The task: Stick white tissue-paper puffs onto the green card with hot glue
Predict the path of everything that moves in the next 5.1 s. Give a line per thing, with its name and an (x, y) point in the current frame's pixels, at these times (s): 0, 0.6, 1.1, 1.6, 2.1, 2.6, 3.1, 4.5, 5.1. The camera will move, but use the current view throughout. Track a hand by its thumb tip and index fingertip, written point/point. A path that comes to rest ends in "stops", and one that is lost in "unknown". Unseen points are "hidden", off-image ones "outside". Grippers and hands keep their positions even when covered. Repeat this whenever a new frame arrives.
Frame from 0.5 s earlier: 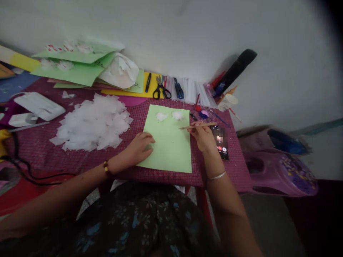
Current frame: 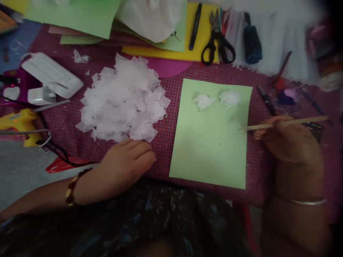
wooden stick: (284, 124) (283, 125) (277, 130) (284, 128) (248, 104) (243, 101) (245, 100) (252, 111) (244, 109)
white tissue square: hidden hidden hidden (162, 117) (196, 98) (194, 100) (193, 101) (194, 102) (192, 107)
left hand: (154, 159)/(155, 159) (128, 140)/(128, 143) (134, 141)/(130, 139) (169, 114)/(168, 108) (194, 94)/(195, 95) (191, 96)/(191, 98) (193, 97)/(192, 99) (192, 99)/(192, 101) (194, 104)/(192, 106)
right hand: (275, 122)/(268, 122) (272, 122)/(266, 123) (267, 130)/(261, 128) (277, 122)/(270, 123) (240, 98)/(233, 103) (230, 98)/(228, 103) (233, 96)/(228, 99) (237, 108)/(229, 106) (232, 105)/(222, 107)

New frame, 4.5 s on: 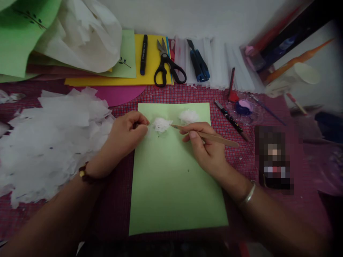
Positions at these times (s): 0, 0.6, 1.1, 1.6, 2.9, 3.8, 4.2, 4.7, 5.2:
wooden stick: (205, 136) (198, 133) (210, 128) (192, 132) (198, 138) (173, 157) (192, 141) (197, 134) (195, 138)
white tissue square: (148, 131) (146, 137) (147, 137) hidden (163, 126) hidden hidden hidden hidden
right hand: (191, 133)/(182, 132) (185, 131)/(177, 133) (197, 123)/(191, 127) (181, 131)/(177, 133) (185, 135)/(179, 135) (169, 153)/(163, 152) (189, 137)/(184, 143) (186, 129)/(184, 139) (183, 136)/(182, 141)

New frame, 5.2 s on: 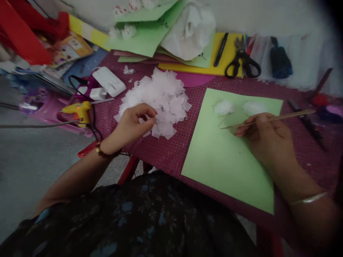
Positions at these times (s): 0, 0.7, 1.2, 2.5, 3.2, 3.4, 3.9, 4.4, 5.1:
wooden stick: (268, 119) (262, 128) (294, 114) (267, 120) (279, 116) (284, 119) (274, 123) stops
white tissue square: (156, 120) (238, 128) (232, 103) (221, 104) hidden hidden hidden hidden hidden
left hand: (156, 120)/(155, 122) (250, 126)/(241, 132) (230, 96)/(229, 96) (226, 88)/(222, 94) (223, 90)/(221, 96) (223, 87)/(222, 94) (168, 122)/(168, 121) (165, 132)/(167, 132) (171, 118)/(169, 122)
right hand: (255, 115)/(248, 122) (242, 130)/(250, 130) (297, 104)/(267, 107) (254, 116)/(242, 116) (287, 107)/(267, 113) (302, 107)/(277, 115) (259, 118)/(253, 121) stops

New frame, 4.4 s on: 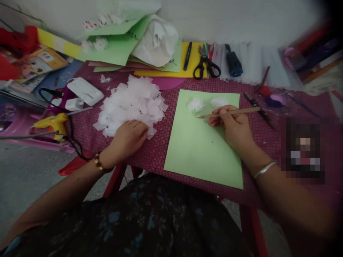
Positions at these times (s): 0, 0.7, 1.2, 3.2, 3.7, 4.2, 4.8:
wooden stick: (229, 113) (228, 113) (227, 113) (212, 114) (205, 121) (225, 111) (207, 118)
white tissue square: hidden (147, 123) (193, 98) hidden hidden hidden (184, 112)
left hand: (145, 133)/(148, 133) (148, 119)/(147, 123) (189, 95)/(190, 93) unknown
right hand: (218, 108)/(214, 114) (219, 108)/(214, 113) (218, 108)/(214, 111) (205, 113)/(198, 113) (201, 122)/(194, 122) (215, 106)/(208, 109) (203, 115)/(195, 115)

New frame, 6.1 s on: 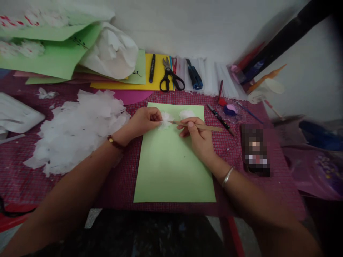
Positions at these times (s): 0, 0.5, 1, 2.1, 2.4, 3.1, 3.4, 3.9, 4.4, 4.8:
wooden stick: (196, 126) (184, 131) (176, 138) (195, 129) (197, 129) (196, 129) (198, 129) (195, 125) (194, 120) (203, 121)
white tissue square: hidden hidden hidden hidden hidden hidden (106, 160) (166, 115) (156, 119) (168, 120)
left hand: (161, 123)/(160, 122) (161, 121)/(159, 119) (165, 124)/(161, 119) (109, 143)/(109, 145) (113, 165)/(117, 156) (109, 163)/(112, 164) (103, 158)/(107, 159) (165, 111)/(164, 109) (155, 116)/(155, 118) (165, 124)/(165, 125)
right hand: (188, 121)/(182, 123) (175, 130)/(169, 130) (171, 135)/(164, 135) (185, 126)/(181, 129) (185, 126)/(181, 129) (185, 126)/(180, 129) (184, 126)/(181, 128) (188, 120)/(184, 125) (186, 116)/(181, 119) (196, 115)/(191, 120)

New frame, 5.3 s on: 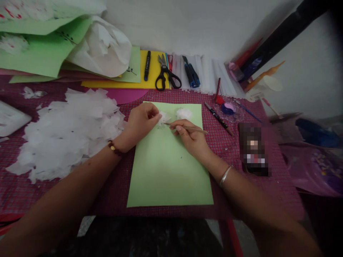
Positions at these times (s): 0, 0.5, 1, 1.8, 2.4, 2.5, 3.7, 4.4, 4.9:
wooden stick: (186, 128) (179, 138) (194, 128) (194, 126) (194, 121) (194, 119) (192, 121) (201, 122) (189, 127)
white tissue square: hidden hidden hidden (73, 144) (152, 111) (151, 107) (165, 123) (174, 123) hidden
left hand: (158, 116)/(157, 118) (154, 110)/(154, 116) (107, 118)/(110, 121) (78, 140)/(75, 149) (153, 107)/(150, 108) (152, 106)/(149, 106) (160, 121)/(161, 123) (151, 106)/(155, 110) (152, 108)/(155, 110)
right hand: (176, 126)/(170, 127) (173, 138)/(163, 136) (185, 124)/(180, 128) (189, 120)/(183, 125) (184, 115)/(180, 122) (183, 116)/(179, 121) (183, 118)/(180, 124) (195, 117)/(189, 121) (178, 124)/(174, 126)

